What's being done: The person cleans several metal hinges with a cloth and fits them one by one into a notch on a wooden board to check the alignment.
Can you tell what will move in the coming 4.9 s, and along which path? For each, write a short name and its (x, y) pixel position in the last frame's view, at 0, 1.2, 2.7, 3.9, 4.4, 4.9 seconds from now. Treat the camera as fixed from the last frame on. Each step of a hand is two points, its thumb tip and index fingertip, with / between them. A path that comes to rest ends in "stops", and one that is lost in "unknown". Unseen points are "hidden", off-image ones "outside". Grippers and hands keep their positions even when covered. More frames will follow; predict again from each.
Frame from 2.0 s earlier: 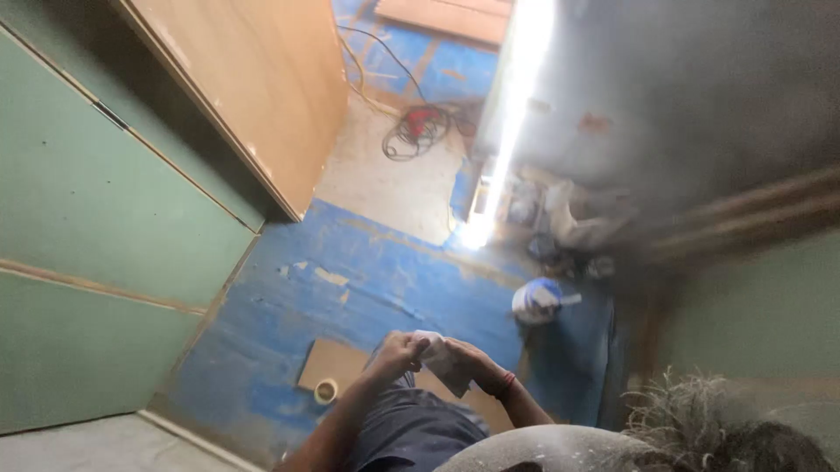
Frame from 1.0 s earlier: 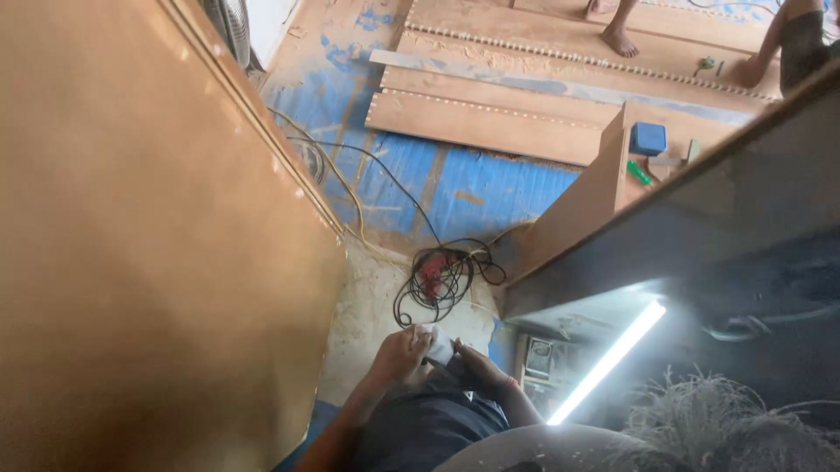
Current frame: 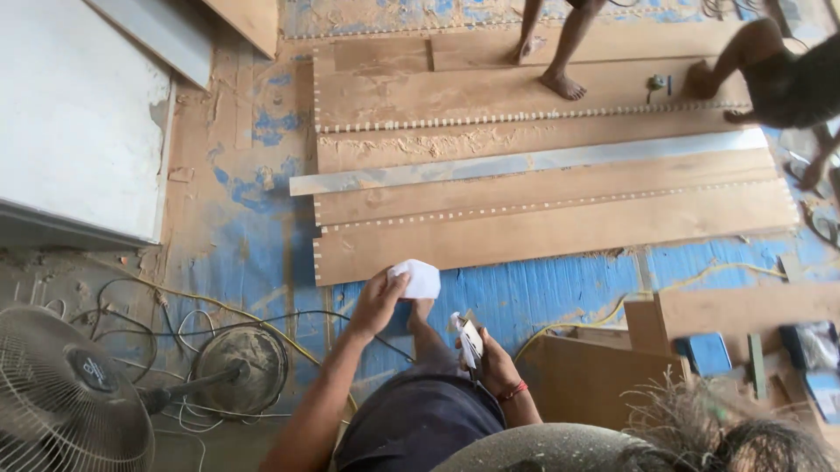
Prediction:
white cloth: (416, 278) outside outside outside outside outside
metal hinge: (470, 345) outside outside outside outside outside
left hand: (407, 281)/(417, 282) outside outside outside outside outside
right hand: (486, 329)/(462, 329) outside outside outside outside outside

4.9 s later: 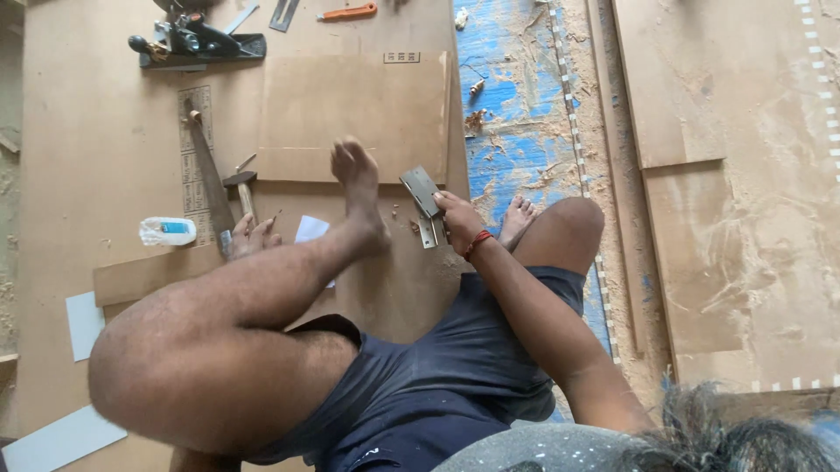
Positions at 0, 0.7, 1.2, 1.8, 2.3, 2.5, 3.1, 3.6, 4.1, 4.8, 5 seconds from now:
metal hinge: (421, 191) (426, 222) (445, 244) (465, 226) (465, 218) stops
left hand: (421, 187)/(432, 162) (370, 233)/(366, 216) (435, 247)/(438, 238) (457, 222)/(457, 203) (456, 209)/(457, 192) stops
right hand: (435, 195)/(425, 199) (442, 222)/(434, 232) (448, 254)/(446, 240) (457, 244)/(471, 228) (456, 240)/(469, 224) (458, 240)/(470, 225) (457, 233)/(468, 221) stops

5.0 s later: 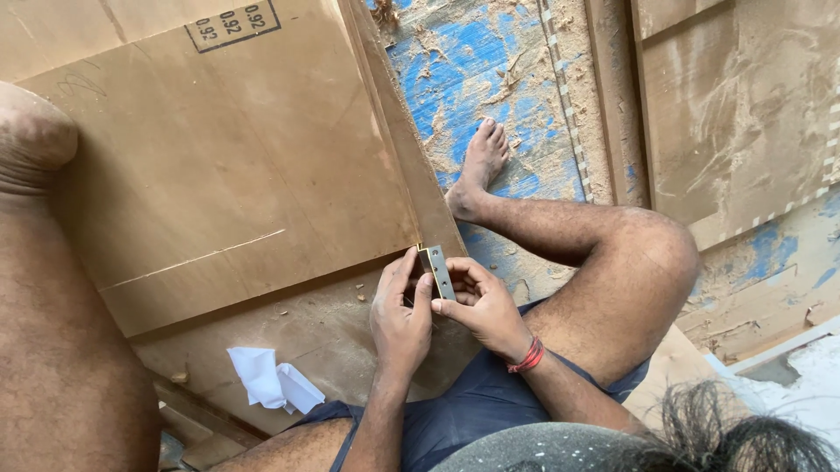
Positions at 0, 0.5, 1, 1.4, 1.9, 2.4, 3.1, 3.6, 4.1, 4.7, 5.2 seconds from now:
metal hinge: (437, 273) (437, 272) (438, 270) (446, 266) (433, 282) (423, 315) (366, 311) (377, 285) (385, 300) stops
metal hinge: (443, 434) (443, 434) (443, 434) (443, 434) (443, 434) (443, 434) (443, 434) (450, 416) (452, 467) outside (468, 470)
left hand: (426, 277)/(414, 248) (426, 278)/(413, 248) (426, 280)/(415, 249) (437, 291)/(425, 259) (448, 329)/(432, 293) (423, 356)/(429, 330) (361, 352)/(361, 326) (371, 320)/(361, 297) (442, 370)/(397, 335) (451, 391)/(450, 360) (454, 373)/(454, 347)
right hand: (436, 306)/(437, 269) (437, 305)/(436, 270) (438, 304)/(439, 268) (447, 312)/(447, 276) (447, 339)/(446, 310) (453, 362)/(441, 335) (445, 350)/(444, 326) (456, 334)/(463, 331) (455, 360)/(456, 356) (479, 355)/(464, 349) (477, 346)/(468, 332)

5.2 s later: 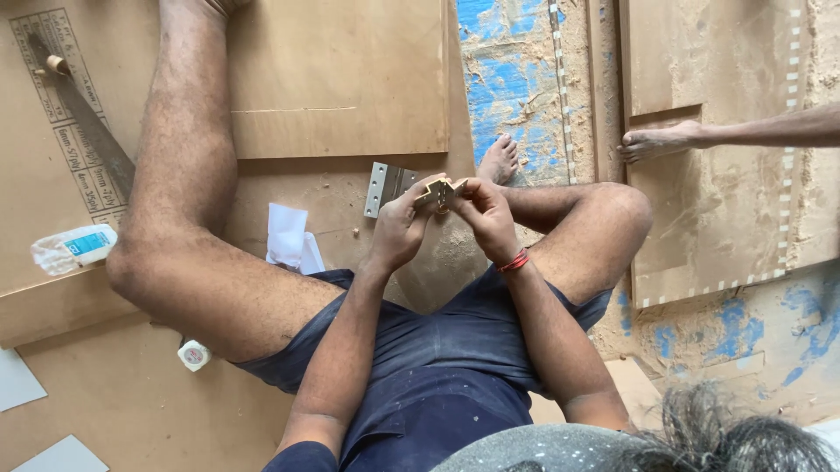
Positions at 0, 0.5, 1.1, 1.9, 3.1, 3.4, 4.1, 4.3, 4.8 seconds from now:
metal hinge: (438, 194) (435, 191) (437, 164) (427, 135) (420, 153) (420, 151) (423, 147) stops
left hand: (435, 202)/(441, 174) (433, 195)/(440, 173) (432, 175)/(427, 148) (422, 127)/(435, 118) (430, 180)/(438, 175) (430, 181)/(439, 165) (421, 164)/(438, 158) (424, 157)/(442, 151) (429, 161)/(447, 157)
right hand: (457, 197)/(452, 189) (456, 200)/(455, 190) (451, 164)/(452, 152) (438, 149)/(447, 154) (438, 143)/(435, 132) (437, 142)/(434, 131) (432, 138)/(437, 132) (433, 136)/(440, 130) (432, 155)/(427, 136)

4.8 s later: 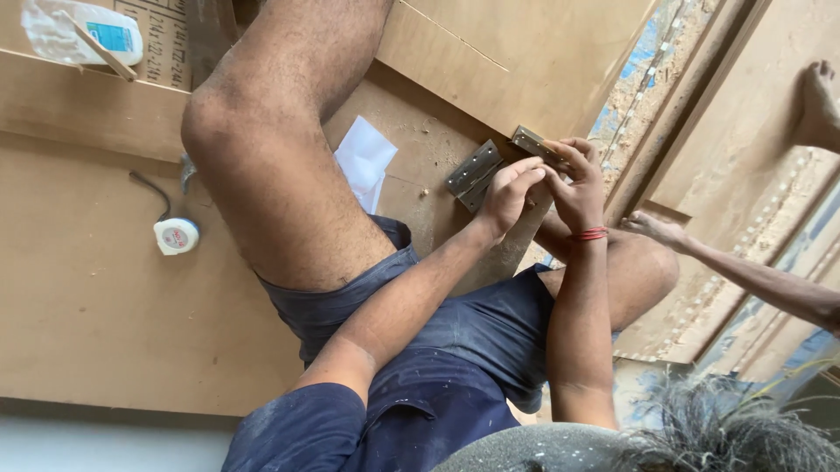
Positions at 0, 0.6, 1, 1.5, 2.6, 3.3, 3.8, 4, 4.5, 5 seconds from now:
metal hinge: (538, 147) (536, 146) (539, 149) (539, 145) (544, 155) (533, 152) (537, 160) (533, 156) (538, 165) (541, 169)
left hand: (541, 171)/(554, 176) (545, 184)/(534, 158) (553, 183)/(537, 162) (546, 144)/(538, 177) (532, 163)/(531, 174) (524, 157)/(519, 173) (526, 163)/(524, 180) (518, 160)/(513, 173) (521, 167)/(517, 180) (528, 169)/(535, 181)
right hand: (540, 165)/(547, 144) (536, 156)/(546, 142) (539, 162)/(550, 145) (542, 155)/(550, 144) (543, 181)/(553, 151) (539, 180)/(553, 152) (538, 185)/(553, 157) (542, 181)/(551, 158) (560, 180)/(560, 164) (564, 177)/(583, 166)

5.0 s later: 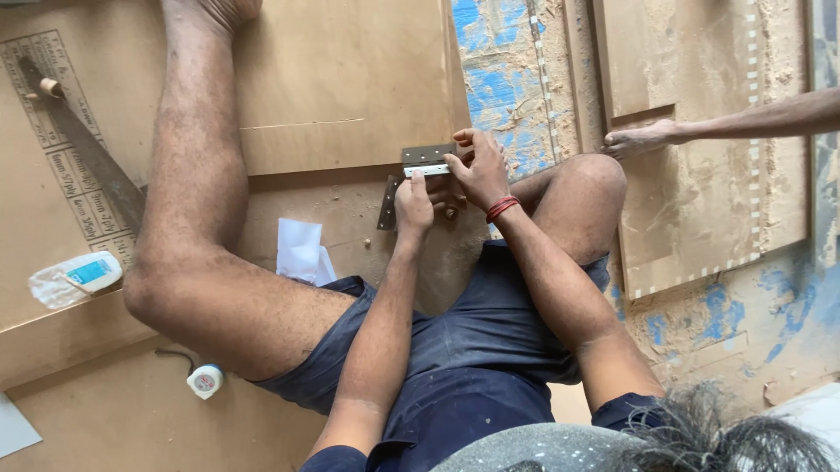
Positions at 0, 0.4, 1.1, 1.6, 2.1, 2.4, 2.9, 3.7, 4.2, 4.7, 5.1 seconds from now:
metal hinge: (428, 161) (426, 159) (430, 159) (420, 158) (420, 155) (420, 155) (425, 164) (530, 74) (528, 99) (520, 86) (521, 92)
small rectangular wooden board: (339, 81) (339, 81) (339, 81) (339, 81) (339, 81) (339, 81) (339, 81) (339, 81) (339, 81) (321, 61) (318, 43)
left hand: (416, 168)/(437, 172) (414, 167)/(431, 176) (420, 167)/(439, 173) (408, 165)/(428, 171) (405, 162)/(426, 169) (404, 162)/(427, 168) (405, 171)/(429, 169) (357, 41)/(360, 29) outside outside outside
right hand: (447, 156)/(457, 138) (441, 153)/(454, 137) (445, 154)/(448, 140) (435, 154)/(441, 139) (435, 150)/(439, 135) (438, 153)/(441, 138) (442, 168)/(437, 151) (558, 66)/(553, 48) (543, 81)/(520, 69) (539, 63)/(506, 60) (537, 69)/(507, 71)

